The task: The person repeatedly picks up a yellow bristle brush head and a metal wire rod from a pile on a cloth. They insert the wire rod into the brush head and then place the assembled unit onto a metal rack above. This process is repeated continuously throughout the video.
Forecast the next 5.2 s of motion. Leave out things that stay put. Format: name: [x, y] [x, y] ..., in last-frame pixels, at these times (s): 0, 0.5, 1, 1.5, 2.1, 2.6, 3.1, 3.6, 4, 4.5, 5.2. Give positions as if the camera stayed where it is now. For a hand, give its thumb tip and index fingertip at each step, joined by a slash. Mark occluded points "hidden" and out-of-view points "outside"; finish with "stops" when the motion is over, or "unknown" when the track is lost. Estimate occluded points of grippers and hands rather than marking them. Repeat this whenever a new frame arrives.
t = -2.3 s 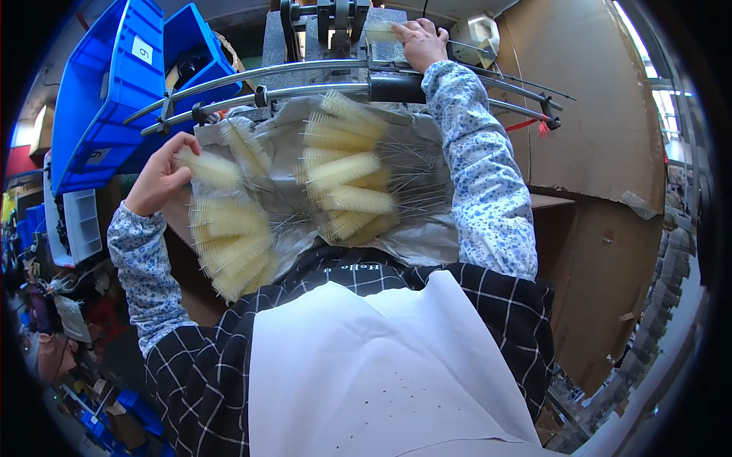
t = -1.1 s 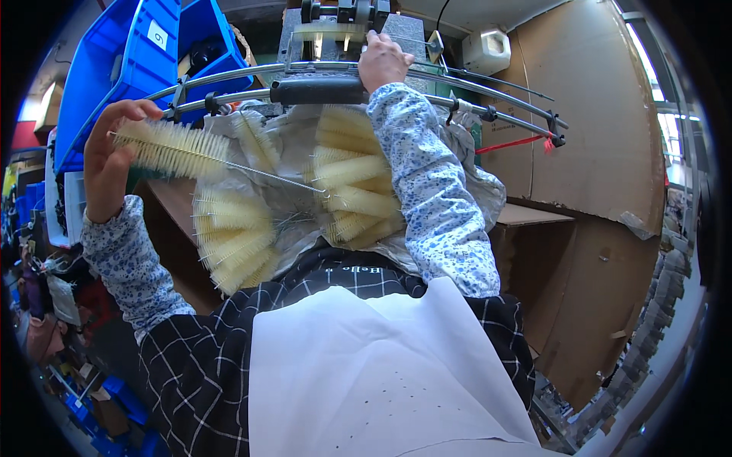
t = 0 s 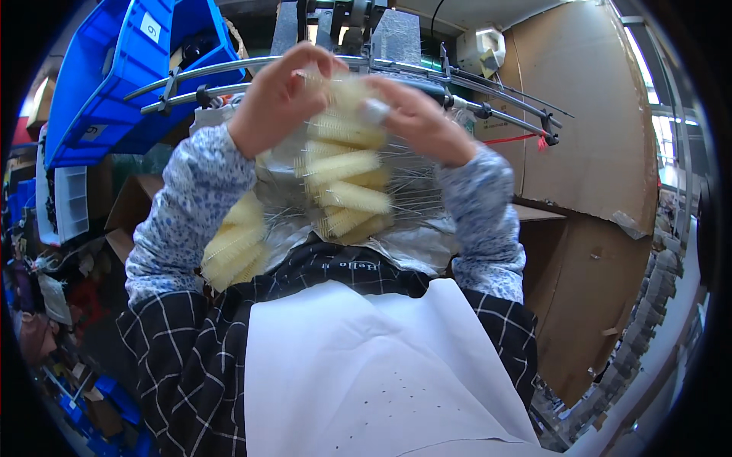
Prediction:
yellow bristle brush with wire handle: [385, 68] [354, 117] stops
yellow bristle brush with wire handle: [341, 94] [394, 40] [392, 34] [388, 34] [386, 35] [385, 32] [391, 33] [404, 35] [374, 28] [336, 25] [410, 37]
yellow bristle brush with wire handle: [250, 139] [250, 139] [236, 151] [306, 123] [304, 137] [301, 140] [301, 138] [289, 99] [144, 142] [201, 105] [217, 126]
sliding carriage with black handle: [409, 87] [409, 87] [409, 87] [409, 87] [409, 87] [409, 87] [409, 87] [407, 88] [368, 82] [330, 81] [408, 88]
left hand: [314, 100]/[322, 65] [226, 136]/[249, 120] [214, 154]/[221, 136] [317, 98]/[322, 77] [370, 92]/[359, 78] [371, 92]/[359, 78] [371, 93]/[360, 80] [305, 75]/[299, 62] [118, 116]/[117, 102] [164, 90]/[163, 72] [160, 96]/[155, 71]
right hand: [371, 105]/[358, 91] [415, 50]/[406, 38] [412, 40]/[396, 30] [407, 39]/[396, 30] [401, 38]/[392, 31] [399, 38]/[391, 31] [415, 42]/[401, 27] [435, 57]/[441, 42] [409, 49]/[410, 36] [375, 44]/[377, 32] [462, 53]/[460, 46]

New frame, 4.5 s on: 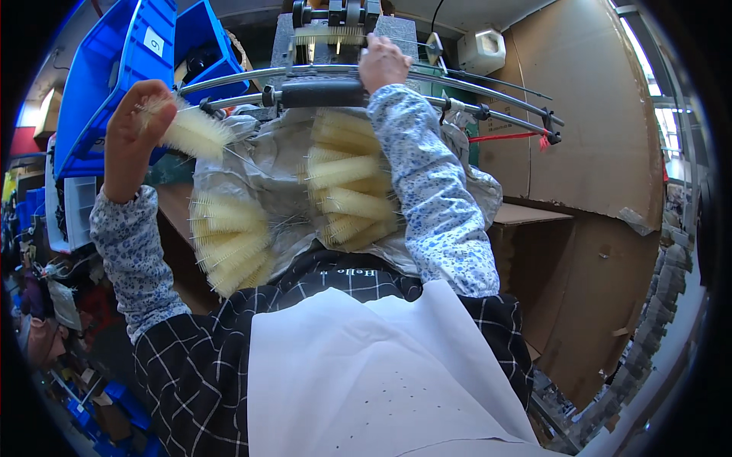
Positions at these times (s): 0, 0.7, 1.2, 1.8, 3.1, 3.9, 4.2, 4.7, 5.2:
yellow bristle brush with wire handle: [331, 37] [405, 44] [340, 170] stops
yellow bristle brush with wire handle: [192, 129] [223, 132] [360, 123] [397, 48] [389, 38] [328, 35] [379, 38] [431, 45] [337, 149]
yellow bristle brush with wire handle: hidden hidden hidden hidden [232, 222] [164, 192] [145, 189] [225, 144] [337, 105]
sliding carriage with black handle: [325, 94] [403, 96] [403, 96] [403, 96] [389, 93] [318, 94] [374, 93] [409, 97] [409, 97]
left hand: [165, 109]/[164, 93] [160, 117]/[155, 93] [331, 131]/[321, 99] [251, 282]/[259, 261] [211, 233]/[233, 207] [118, 212]/[103, 167] [96, 207]/[79, 174] [168, 138]/[161, 97] [284, 141]/[273, 98]
right hand: [371, 53]/[373, 42] [459, 57]/[456, 50] [446, 122]/[426, 108] [413, 57]/[407, 41] [427, 59]/[430, 45] [362, 51]/[368, 39] [417, 57]/[420, 45] [485, 67]/[480, 63] [365, 102]/[358, 84]

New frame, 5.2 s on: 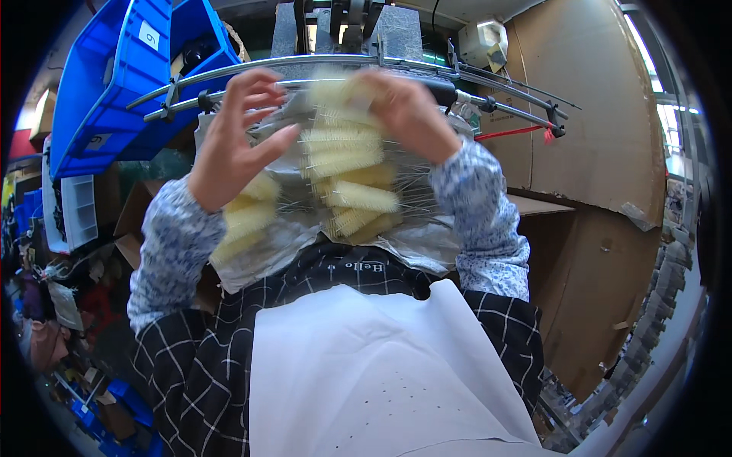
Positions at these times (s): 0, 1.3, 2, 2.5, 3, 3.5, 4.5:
yellow bristle brush with wire handle: [343, 96] [396, 36] [412, 34] [373, 29] [340, 25] [411, 32] [356, 120]
yellow bristle brush with wire handle: hidden [179, 169] [138, 149] [117, 147] [134, 123] [212, 98] [398, 36]
sliding carriage with black handle: [426, 88] [426, 88] [417, 90] [372, 86] [335, 83] [415, 86] [404, 87]
left hand: [289, 133]/[277, 88] [137, 186]/[132, 149] [90, 177]/[78, 147] [64, 183]/[50, 159] [72, 158]/[58, 133] [144, 112]/[140, 84] [226, 172]/[235, 149]
right hand: [372, 93]/[364, 75] [411, 44]/[405, 32] [446, 55]/[456, 38] [411, 49]/[414, 34] [383, 43]/[387, 30] [460, 42]/[462, 37] [420, 47]/[413, 35]

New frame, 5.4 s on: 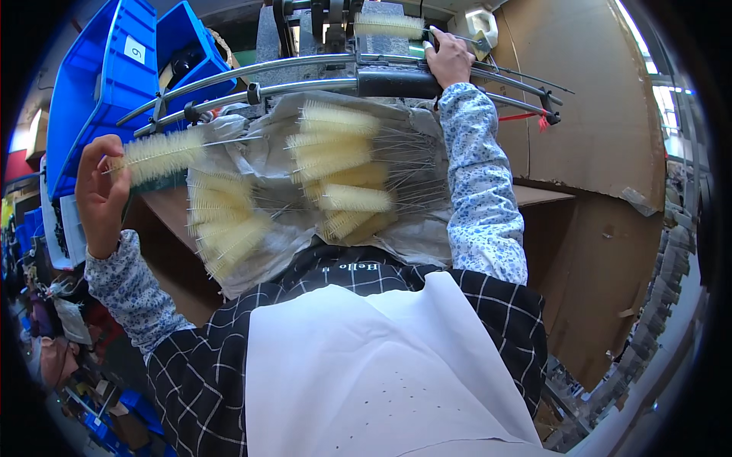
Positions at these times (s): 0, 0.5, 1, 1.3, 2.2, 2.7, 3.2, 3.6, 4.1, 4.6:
yellow bristle brush with wire handle: [390, 26] [358, 26] [330, 24] [398, 28] [336, 185] stops
yellow bristle brush with wire handle: [166, 154] [139, 150] [144, 128] [127, 134] [372, 41] [384, 31] [385, 29] [385, 26] [387, 28] [377, 26]
yellow bristle brush with wire handle: hidden hidden hidden hidden hidden [225, 188] [228, 185] [213, 169] [209, 174] [104, 164]
sliding carriage with black handle: [397, 82] [356, 83] [331, 82] [406, 82] [396, 83] [396, 83] [396, 83] [396, 83] [396, 83] [379, 83]
left hand: [123, 174]/[116, 148] [88, 174]/[79, 149] [87, 159]/[77, 131] [70, 172]/[61, 146] [241, 156]/[236, 120] [203, 196]/[208, 178] [203, 188]/[211, 169] [183, 175]/[186, 155] [177, 182]/[179, 160] [58, 197]/[50, 177]
right hand: [428, 43]/[435, 27] [392, 42]/[396, 32] [376, 38]/[377, 29] [436, 40]/[436, 32] [396, 60]/[385, 46] [408, 40]/[395, 28] [403, 34]/[395, 23] [403, 30]/[390, 21] [412, 37]/[417, 14] [416, 44]/[419, 29]

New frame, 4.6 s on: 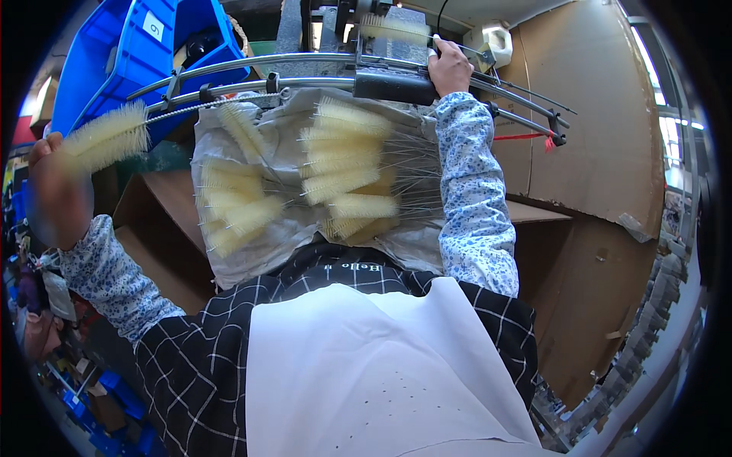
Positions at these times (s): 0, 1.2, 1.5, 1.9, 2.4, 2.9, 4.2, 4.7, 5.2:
yellow bristle brush with wire handle: [396, 31] [419, 32] [445, 56] [351, 159] stops
yellow bristle brush with wire handle: [109, 138] [199, 91] [287, 99] [347, 94] [400, 35] [399, 34] [401, 31] [330, 23] [414, 32]
yellow bristle brush with wire handle: [245, 133] [245, 133] [245, 133] [245, 133] [245, 133] [247, 156] [98, 135] [116, 120] [137, 110]
sliding carriage with black handle: [395, 87] [422, 90] [418, 89] [418, 89] [418, 89] [418, 89] [403, 86] [317, 80] [417, 87]
left hand: [58, 167]/[51, 145] [117, 103]/[121, 60] [202, 81]/[214, 43] [319, 112]/[324, 60] [225, 140]/[249, 112] [223, 150]/[235, 133] [52, 158]/[47, 133] [56, 140]/[59, 110] [79, 129]/[76, 99]
right hand: [433, 52]/[438, 38] [467, 43]/[467, 39] [494, 82]/[489, 77] [379, 104]/[370, 84] [423, 48]/[420, 35] [423, 47]/[418, 34] [437, 53]/[442, 39] [371, 40]/[376, 29] [450, 50]/[451, 41]

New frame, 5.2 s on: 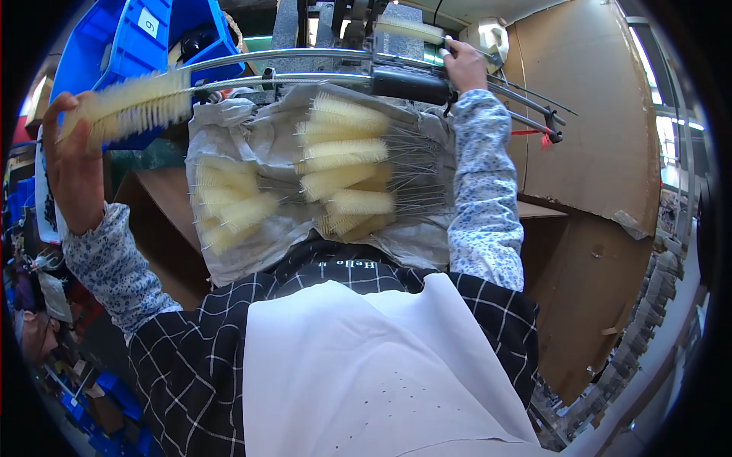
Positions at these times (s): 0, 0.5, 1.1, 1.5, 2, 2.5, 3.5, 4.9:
yellow bristle brush with wire handle: [411, 30] [425, 63] [350, 121] [350, 121] [350, 121] [350, 121] [350, 121] hidden
yellow bristle brush with wire handle: [135, 106] [279, 109] [402, 34] [398, 33] [412, 32] [382, 25] [410, 30] hidden
yellow bristle brush with wire handle: hidden hidden [232, 182] [234, 182] [236, 191] [168, 164] [186, 97] [395, 35]
sliding carriage with black handle: [411, 85] [408, 86] [408, 86] [408, 86] [412, 85] [379, 80] [411, 84] [400, 84]
left hand: [78, 124]/[75, 95] [264, 88]/[264, 57] [216, 196]/[214, 165] [219, 196]/[231, 166] [215, 198]/[228, 166] [130, 164]/[129, 128] [119, 92]/[115, 55] [367, 226]/[385, 161]
right hand: [445, 48]/[446, 39] [482, 83]/[471, 75] [421, 49]/[417, 36] [417, 45]/[409, 32] [443, 55]/[455, 37] [420, 48]/[424, 33] [459, 39]/[462, 35] [409, 45]/[408, 31]

